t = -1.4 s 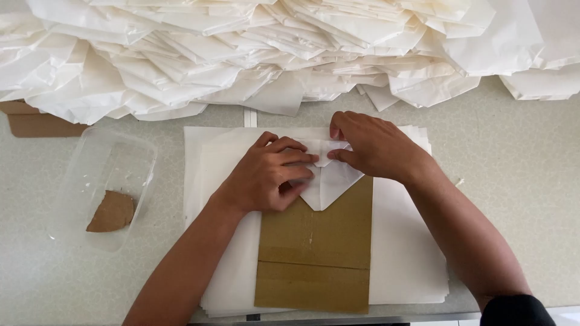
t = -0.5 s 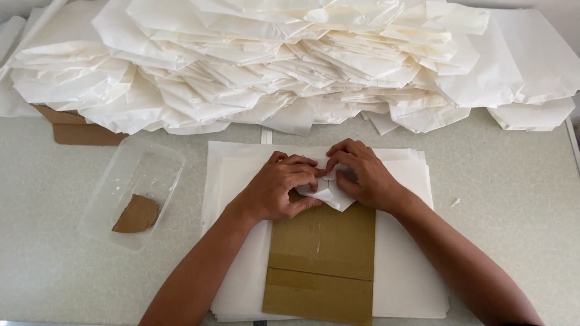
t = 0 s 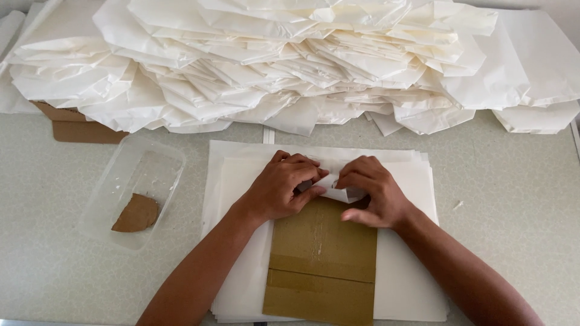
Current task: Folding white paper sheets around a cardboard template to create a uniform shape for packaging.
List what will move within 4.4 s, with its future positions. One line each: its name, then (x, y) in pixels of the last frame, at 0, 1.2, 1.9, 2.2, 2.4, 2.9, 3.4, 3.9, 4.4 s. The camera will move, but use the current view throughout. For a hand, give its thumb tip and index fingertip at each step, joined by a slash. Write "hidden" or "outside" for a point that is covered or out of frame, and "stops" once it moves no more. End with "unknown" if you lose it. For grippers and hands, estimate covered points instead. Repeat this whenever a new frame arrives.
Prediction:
folded white paper wrapper: (331, 187) (329, 181) (331, 184) (329, 182) (329, 182) (325, 185) (324, 185) (329, 170) (328, 167)
left hand: (325, 190)/(315, 189) (321, 182)/(314, 191) (326, 182)/(324, 188) (325, 175)/(322, 183) (324, 175)/(321, 180) (324, 182)/(322, 180) (322, 205)/(320, 182) (317, 168)/(323, 164) (322, 168)/(318, 159)
right hand: (338, 221)/(336, 188) (334, 186)/(334, 186) (339, 185)/(341, 177) (334, 186)/(332, 171) (333, 186)/(329, 172) (331, 186)/(331, 178) (331, 186)/(336, 184) (340, 172)/(336, 163) (332, 175)/(335, 155)

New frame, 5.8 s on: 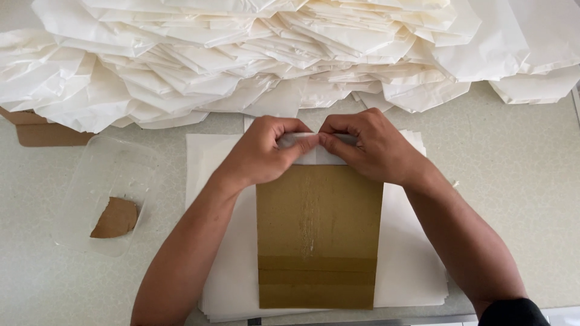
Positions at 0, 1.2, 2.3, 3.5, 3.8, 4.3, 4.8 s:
brown cardboard folding template: (318, 231) (329, 170) (315, 185) (315, 185) (315, 185) (315, 185) (320, 186)
folded white paper wrapper: (317, 152) (213, 98) (317, 190) outside outside outside hidden
left hand: (317, 139)/(319, 146) (121, 53)/(117, 66) (294, 132)/(279, 153) outside (275, 39)/outside (269, 38)/outside (304, 186)/(298, 127)
right hand: (322, 138)/(325, 151) (390, 191)/(361, 157) (349, 133)/(355, 145) outside outside (377, 8)/outside (357, 191)/(361, 138)

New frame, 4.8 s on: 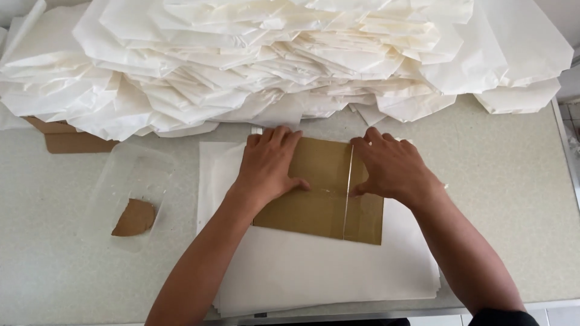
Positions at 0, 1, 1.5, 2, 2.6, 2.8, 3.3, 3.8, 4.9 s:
brown cardboard folding template: (319, 189) (306, 179) (316, 173) (372, 156) (353, 169) (352, 170) (351, 172) (347, 173) (330, 171)
white paper sheet: (326, 249) (326, 249) (326, 249) (326, 249) (263, 240) (263, 241) (265, 241) (264, 244) (259, 236)
left hand: (305, 190)/(299, 137) (249, 136)/(264, 119) (253, 139)/(273, 131) (261, 196)/(247, 161) (263, 195)/(245, 163) (264, 197)/(245, 161) (265, 193)/(240, 170) (260, 183)/(259, 170) (261, 170)/(279, 153)
right hand: (353, 194)/(356, 146) (363, 153)/(372, 106) (349, 216)/(335, 206) (470, 135)/(492, 129) (415, 131)/(425, 125) (409, 131)/(421, 125) (407, 130)/(418, 126) (405, 117)/(407, 115) (390, 85)/(389, 77)

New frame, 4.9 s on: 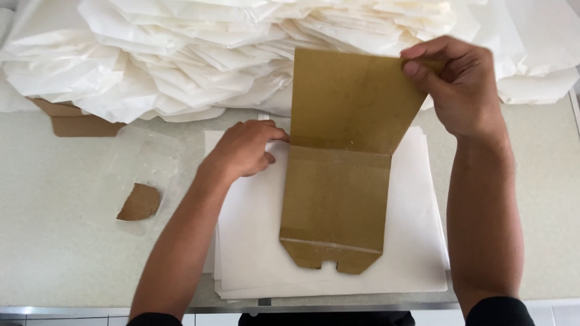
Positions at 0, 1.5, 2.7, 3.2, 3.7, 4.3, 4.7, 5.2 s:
brown cardboard folding template: (341, 154) (336, 146) (332, 141) stops
white paper sheet: (267, 216) (268, 205) (279, 172) (280, 169) (282, 177) (287, 181) (281, 194) (396, 205)
left hand: (268, 156)/(287, 140) (271, 148)/(272, 150) (248, 150)/(254, 141) (245, 146)/(256, 149) (243, 147)/(257, 158) (251, 148)/(258, 152) (258, 154)/(258, 137) (297, 108)/(286, 99)
right hand: (405, 66)/(404, 57) (396, 74)/(391, 58) (379, 63)/(377, 44) (378, 61)/(378, 43) (380, 63)/(378, 45) (391, 116)/(399, 97) (381, 146)/(387, 125) (377, 146)/(386, 126)

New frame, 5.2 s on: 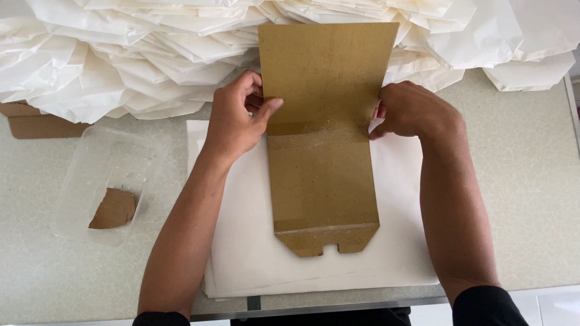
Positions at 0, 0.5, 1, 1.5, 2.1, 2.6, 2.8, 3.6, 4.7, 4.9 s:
white paper sheet: (390, 208) (391, 210) (390, 210) (391, 211) (396, 208) (364, 225) (357, 234) (353, 230) (351, 221) (349, 221)
left hand: (282, 102)/(270, 91) (276, 97)/(266, 93) (274, 97)/(265, 91) (272, 96)/(263, 91) (279, 100)/(268, 101) (278, 101)/(271, 95) (277, 101)/(270, 95) (263, 163)/(241, 129) (239, 201)/(191, 161) (228, 203)/(203, 165)
right hand: (368, 140)/(377, 118) (365, 136)/(377, 127) (377, 144)/(378, 121) (376, 147)/(376, 118) (403, 149)/(404, 114) (332, 152)/(340, 136) (326, 167)/(320, 154) (328, 162)/(321, 156) (324, 164)/(346, 127) (325, 164)/(351, 126)

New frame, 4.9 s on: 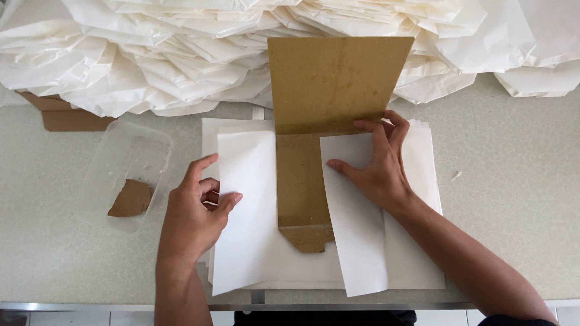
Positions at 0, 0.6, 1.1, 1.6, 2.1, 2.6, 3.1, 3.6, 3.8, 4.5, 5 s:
brown cardboard folding template: (328, 129) (329, 127) (330, 111) (329, 108) (324, 129) (327, 165) (326, 168) (325, 169) (324, 170) (324, 167) (324, 163)
white paper sheet: (352, 219) (339, 220) (330, 219) (333, 220) (335, 219) (336, 256) (359, 261) (329, 261) (329, 261) (334, 259) (329, 261)
left hand: (235, 196)/(213, 159) (283, 202)/(271, 176) (319, 194)/(323, 180) (328, 207)/(340, 185) (330, 208)/(335, 182) (325, 210)/(331, 203) (347, 255)/(349, 243) (305, 196)/(308, 170) (290, 204)/(297, 168) (328, 266)/(334, 201) (364, 209)/(371, 184)
right hand: (331, 163)/(357, 126) (327, 163)/(363, 120) (331, 158)/(362, 122) (348, 142)/(368, 115) (414, 135)/(381, 127) (365, 170)/(356, 167) (339, 182)/(335, 176) (334, 187)/(333, 170) (333, 188)/(334, 171) (337, 162)/(335, 156) (362, 122)/(353, 114)

